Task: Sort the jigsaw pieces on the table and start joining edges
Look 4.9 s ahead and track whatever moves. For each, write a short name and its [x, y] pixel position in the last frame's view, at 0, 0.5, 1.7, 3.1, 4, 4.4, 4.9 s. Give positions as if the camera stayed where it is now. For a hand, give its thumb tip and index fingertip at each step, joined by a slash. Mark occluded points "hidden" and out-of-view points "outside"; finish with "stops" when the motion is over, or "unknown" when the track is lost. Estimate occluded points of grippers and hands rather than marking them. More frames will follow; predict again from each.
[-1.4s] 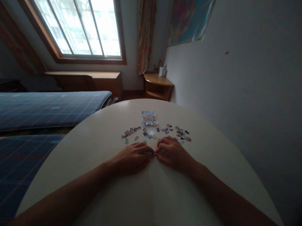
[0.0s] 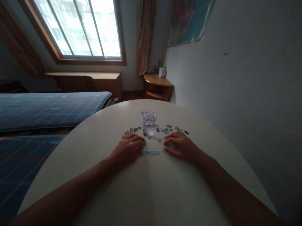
left hand: [143, 146]/[146, 145] [133, 141]/[137, 139] [138, 141]/[139, 141] [130, 137]/[133, 129] [132, 136]/[135, 132] [132, 134]/[134, 131] [133, 136]/[136, 131]
right hand: [166, 147]/[165, 145] [170, 140]/[167, 139] [171, 135]/[170, 130] [169, 138]/[168, 132] stops

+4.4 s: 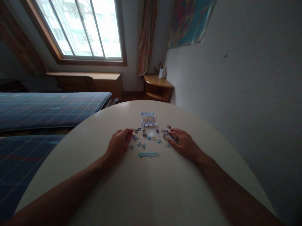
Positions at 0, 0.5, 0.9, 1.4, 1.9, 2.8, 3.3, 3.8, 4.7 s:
small blue jigsaw piece: hidden hidden hidden hidden [136, 132] [150, 155] [160, 145] [160, 147] [159, 152]
left hand: [131, 134]/[133, 132] [133, 137]/[135, 132] [133, 137]/[135, 132] [139, 139]/[139, 134] [134, 134]/[135, 133] [151, 156]/[149, 155] [156, 182]/[162, 166] [155, 176]/[160, 163] [152, 174]/[157, 166]
right hand: [168, 139]/[168, 134] [169, 139]/[167, 134] [168, 140]/[168, 133] [169, 139]/[167, 134] [169, 139]/[168, 134] [151, 159]/[148, 155] [164, 145]/[160, 143] [163, 147]/[160, 146] [161, 154]/[158, 152]

